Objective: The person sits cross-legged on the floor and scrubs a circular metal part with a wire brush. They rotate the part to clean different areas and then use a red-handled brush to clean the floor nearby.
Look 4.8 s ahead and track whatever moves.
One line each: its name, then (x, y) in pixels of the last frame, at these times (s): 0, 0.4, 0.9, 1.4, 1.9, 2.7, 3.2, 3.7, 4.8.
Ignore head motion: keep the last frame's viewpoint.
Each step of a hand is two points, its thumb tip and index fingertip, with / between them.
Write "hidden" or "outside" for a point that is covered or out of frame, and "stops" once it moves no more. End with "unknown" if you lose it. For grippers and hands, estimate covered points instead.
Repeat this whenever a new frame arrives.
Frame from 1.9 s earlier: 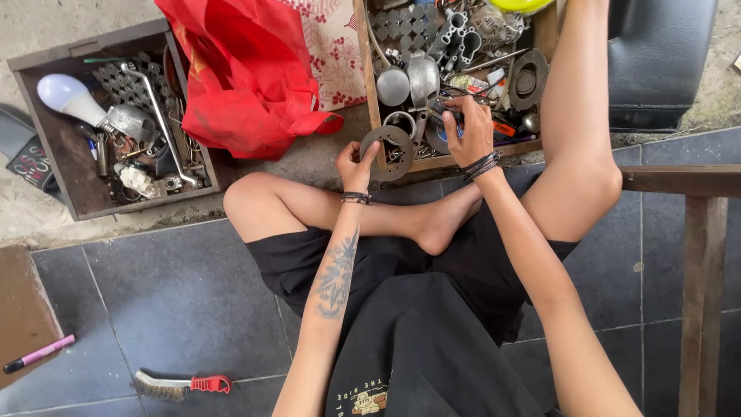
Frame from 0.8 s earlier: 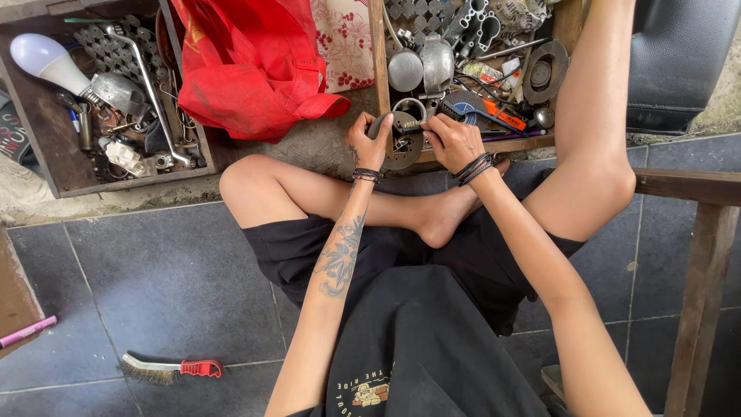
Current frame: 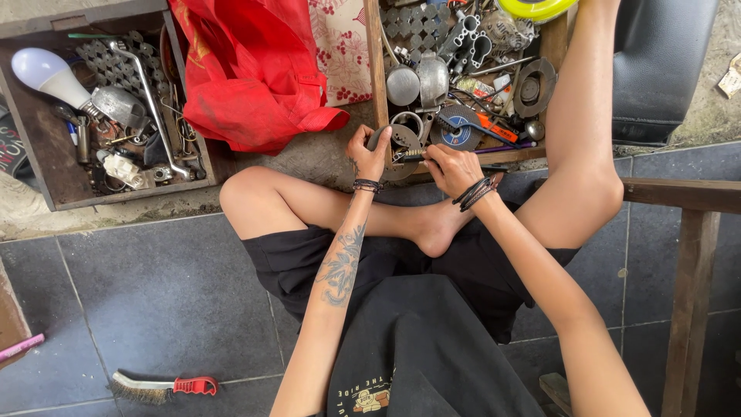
small black-handled wire brush: (424, 153) (418, 152) (417, 147) (411, 135) (409, 140) (420, 162) (416, 149) (414, 142) (423, 157)
right hand: (426, 162)/(429, 160) (423, 161)/(428, 158) (418, 157)/(423, 153) (412, 146)/(417, 121) (410, 140)/(406, 128) (421, 170)/(416, 158) (418, 156)/(414, 144) (417, 150)/(412, 136) (425, 165)/(420, 153)

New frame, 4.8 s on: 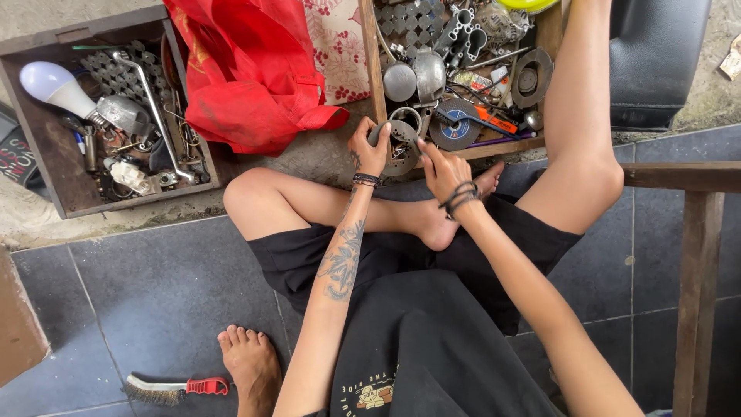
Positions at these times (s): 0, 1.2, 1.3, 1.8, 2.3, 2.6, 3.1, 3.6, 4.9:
small black-handled wire brush: (421, 151) (419, 152) (409, 133) (412, 136) (419, 159) (423, 176) (416, 145) (417, 175) (453, 168)
left hand: (388, 124)/(376, 137) (387, 124)/(378, 141) (387, 124)/(379, 140) (387, 125)/(377, 141) (385, 125)/(376, 142) (386, 124)/(377, 141) (387, 127)/(379, 143) (386, 125)/(378, 141) (369, 133)/(369, 150)
right hand: (423, 158)/(418, 147) (416, 160)/(411, 147) (408, 138)/(402, 125) (412, 142)/(407, 128) (415, 160)/(412, 147) (417, 170)/(416, 160) (414, 143)/(412, 134) (414, 172)/(412, 161) (447, 161)/(447, 146)

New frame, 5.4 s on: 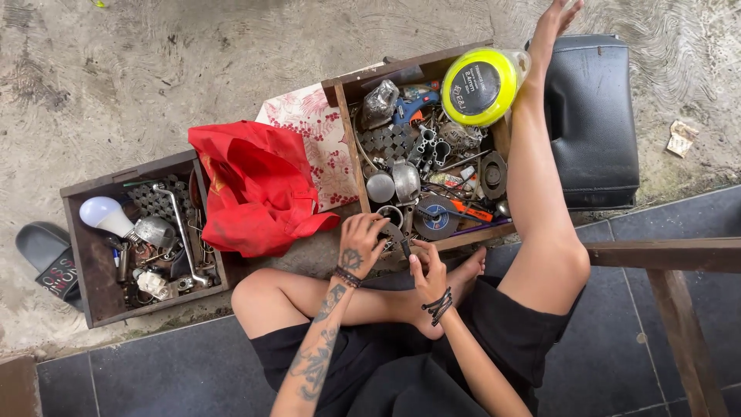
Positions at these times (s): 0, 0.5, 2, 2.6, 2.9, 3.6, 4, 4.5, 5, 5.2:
small black-handled wire brush: (417, 257) (412, 249) (424, 258) (409, 262) (410, 270) (410, 237) (401, 233) (405, 248) (406, 249) (394, 222)
left hand: (384, 236)/(387, 221) (402, 228)/(400, 230) (378, 229)/(360, 225) (373, 221)/(363, 238) stops
right hand: (415, 255)/(413, 241) (417, 252)/(416, 239) (424, 260)/(419, 248) (404, 260)/(401, 255) (406, 268)/(403, 265) (409, 238)/(407, 231) (403, 239)/(396, 224) (407, 251)/(398, 238) (412, 255)/(402, 240) (398, 227)/(387, 213)

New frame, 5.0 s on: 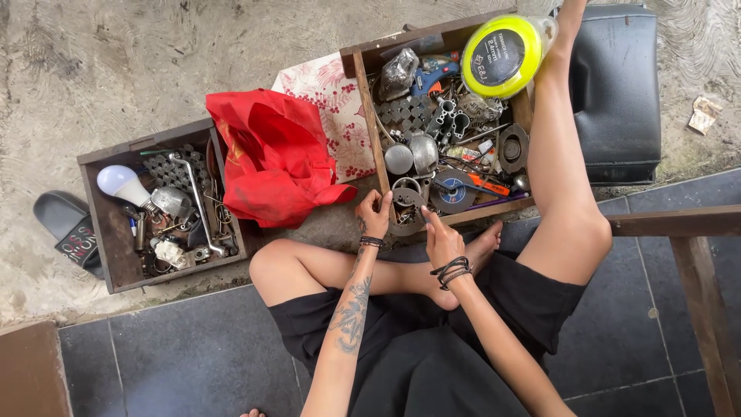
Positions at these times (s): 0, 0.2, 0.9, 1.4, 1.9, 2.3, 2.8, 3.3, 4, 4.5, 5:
small black-handled wire brush: (425, 218) (412, 191) (415, 204) (424, 213) (424, 208) (405, 201) (418, 194) (402, 191) stops
left hand: (390, 191)/(379, 209) (389, 191)/(380, 209) (389, 192)/(381, 211) (388, 189)/(380, 207) (390, 191)/(380, 207) (387, 191)/(381, 208) (375, 199)/(379, 213) (382, 206)/(385, 223) stops
right hand: (430, 223)/(421, 209) (416, 196)/(406, 182) (420, 212)/(411, 196) (426, 219)/(416, 205) (426, 212)/(417, 199) (409, 207)/(399, 194) (424, 198)/(412, 181) (404, 195)/(396, 181) (400, 192)/(393, 177) (401, 199)/(395, 185) (405, 198)/(397, 183)

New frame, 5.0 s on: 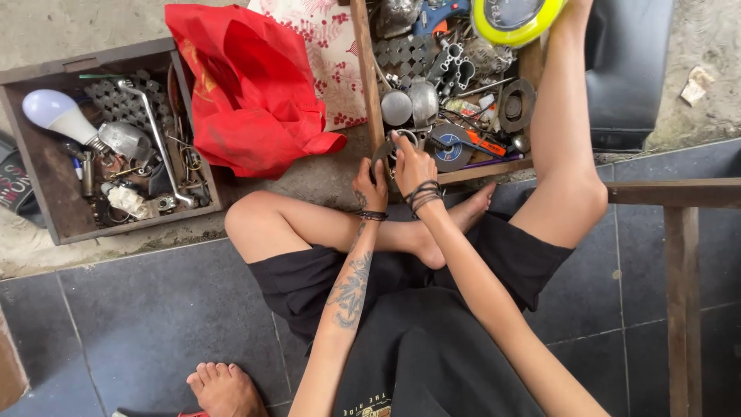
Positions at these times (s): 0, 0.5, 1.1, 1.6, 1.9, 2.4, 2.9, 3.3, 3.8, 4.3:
small black-handled wire brush: (397, 146) (410, 153) (411, 145) (418, 145) (428, 155) (432, 148) (430, 157) (432, 148) (426, 164) (419, 190)
left hand: (380, 161)/(377, 174) (378, 159)/(378, 174) (380, 158)/(379, 173) (380, 157)/(378, 174) (379, 159)/(378, 175) (386, 162)/(376, 156) (382, 160)/(381, 164) (381, 158)/(377, 165) stops
right hand: (401, 152)/(393, 135) (411, 159)/(406, 152) (415, 145)/(410, 150) (418, 148)/(414, 148) (425, 159)/(421, 157) (427, 152)/(420, 145) (423, 156)/(416, 149) (428, 148)/(420, 140) (419, 165)/(414, 158) (415, 189)/(411, 184)

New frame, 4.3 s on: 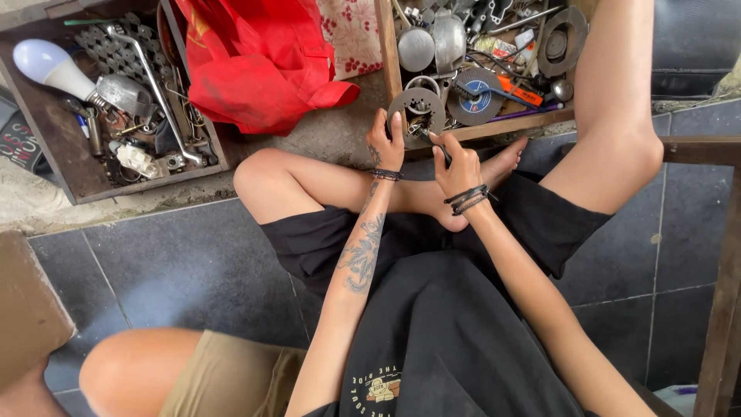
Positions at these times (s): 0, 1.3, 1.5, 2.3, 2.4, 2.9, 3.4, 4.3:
small black-handled wire brush: (441, 149) (447, 136) (445, 130) (445, 142) (443, 157) (450, 156) (443, 114) (421, 95)
left hand: (394, 113)/(394, 126) (393, 114)/(394, 129) (395, 114)/(393, 128) (393, 115)/(394, 132) (392, 115)/(393, 131) (394, 115)/(393, 131) (393, 115)/(394, 129) (399, 118)/(389, 111)
right hand: (436, 148)/(432, 143) (441, 132)/(438, 126) (439, 126)/(435, 120) (440, 131)/(436, 124) (434, 151)/(430, 142) (444, 152)/(442, 144) (436, 113)/(433, 103) (425, 99)/(420, 88)

